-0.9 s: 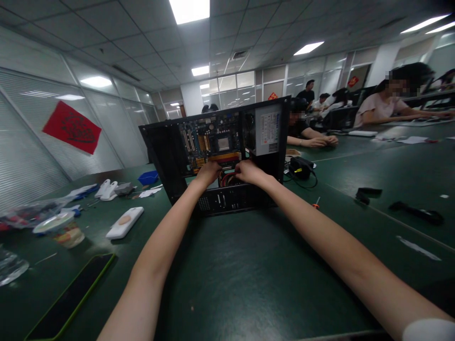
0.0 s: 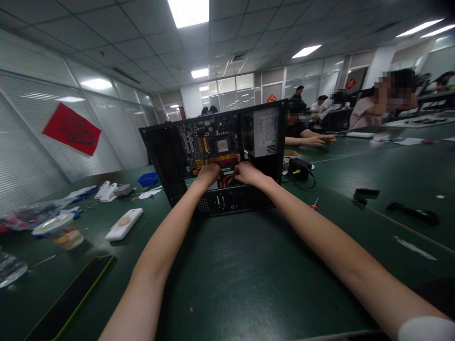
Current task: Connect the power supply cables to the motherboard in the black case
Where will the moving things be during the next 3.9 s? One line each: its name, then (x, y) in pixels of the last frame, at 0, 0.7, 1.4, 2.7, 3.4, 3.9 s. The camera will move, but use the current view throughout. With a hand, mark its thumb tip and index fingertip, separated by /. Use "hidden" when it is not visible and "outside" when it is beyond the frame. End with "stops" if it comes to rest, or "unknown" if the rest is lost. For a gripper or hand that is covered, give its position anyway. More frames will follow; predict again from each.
right hand: (236, 177)/(234, 175) (229, 170)/(226, 170) (229, 171)/(225, 169) (232, 171)/(229, 168) (234, 168)/(232, 170) (241, 172)/(244, 173)

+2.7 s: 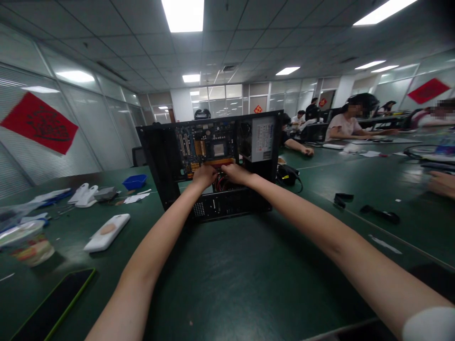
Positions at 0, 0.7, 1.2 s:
right hand: (226, 175)/(223, 173) (228, 173)/(227, 175) (236, 176)/(239, 177)

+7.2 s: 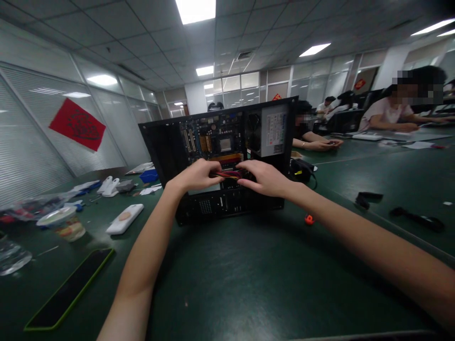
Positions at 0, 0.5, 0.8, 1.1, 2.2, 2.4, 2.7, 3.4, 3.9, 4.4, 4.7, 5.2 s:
multicolored power cable bundle: (227, 174) (219, 163) (221, 166) (223, 167) (229, 161) (228, 163) (229, 170) (231, 177) (229, 178) (227, 176) stops
left hand: (223, 180)/(221, 178) (216, 173)/(222, 153) (220, 175)/(226, 153) (221, 173)/(225, 154) (219, 159)/(221, 151) (217, 160)/(219, 155) (220, 162)/(223, 160) (224, 173)/(226, 173) (222, 174)/(225, 174) stops
right hand: (239, 181)/(237, 172) (217, 172)/(227, 172) (221, 169)/(227, 170) (218, 164)/(225, 173) (225, 150)/(222, 156) (229, 153)/(218, 144) (231, 162)/(223, 157) (238, 175)/(237, 173) (237, 178)/(237, 176) (234, 175)/(232, 173) (232, 173)/(228, 171) (232, 172)/(229, 171)

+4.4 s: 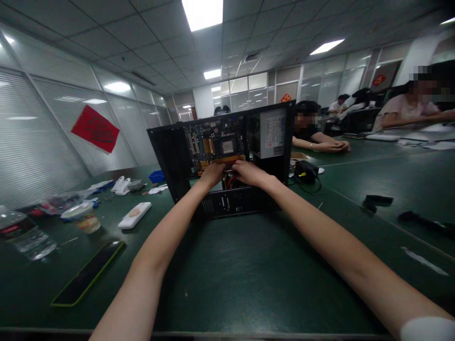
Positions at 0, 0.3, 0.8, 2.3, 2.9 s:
left hand: (225, 174)/(225, 172) (225, 173)/(225, 173) (224, 174)/(225, 174) (226, 173)/(228, 175) (223, 187)/(221, 193)
right hand: (236, 176)/(234, 174) (234, 174)/(230, 172) (234, 173)/(231, 172) (239, 170)/(237, 174) (257, 189)/(255, 184)

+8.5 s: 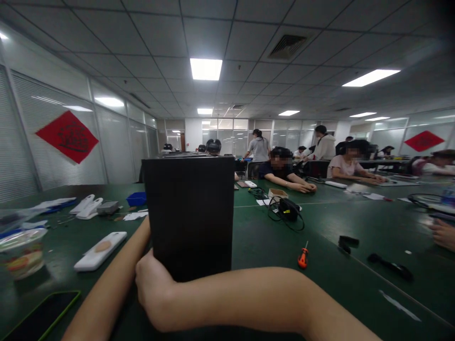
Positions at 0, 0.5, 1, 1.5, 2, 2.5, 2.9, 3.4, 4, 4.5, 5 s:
black computer case: hidden (215, 200) (214, 202) (217, 202) (221, 199) stops
multicolored power cable bundle: hidden (226, 215) (226, 215) (206, 216) (214, 216) (220, 207) (232, 207) (234, 204) (240, 203) (239, 203) (232, 205)

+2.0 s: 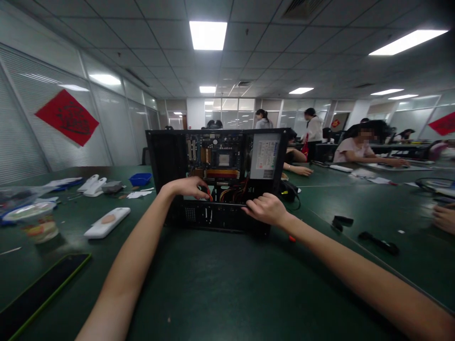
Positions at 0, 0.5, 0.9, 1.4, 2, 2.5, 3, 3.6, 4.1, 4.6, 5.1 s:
multicolored power cable bundle: (210, 194) (216, 185) (226, 185) (229, 182) (234, 180) (234, 181) (227, 183) (222, 189) stops
left hand: (209, 198)/(208, 195) (214, 180)/(216, 177) (227, 172)/(223, 173) (220, 183)/(222, 176) (224, 179)/(229, 157) (222, 178)/(228, 159) (217, 171)/(222, 166) (217, 181)/(220, 180) (217, 186)/(220, 183) stops
right hand: (244, 206)/(252, 208) (248, 207)/(256, 208) (219, 176)/(222, 178) (226, 167)/(231, 170) (228, 170)/(231, 165) (223, 173)/(229, 165) (221, 168)/(223, 156) (232, 181)/(230, 181) (232, 189)/(230, 188) (231, 191)/(230, 190) (230, 188)/(226, 187)

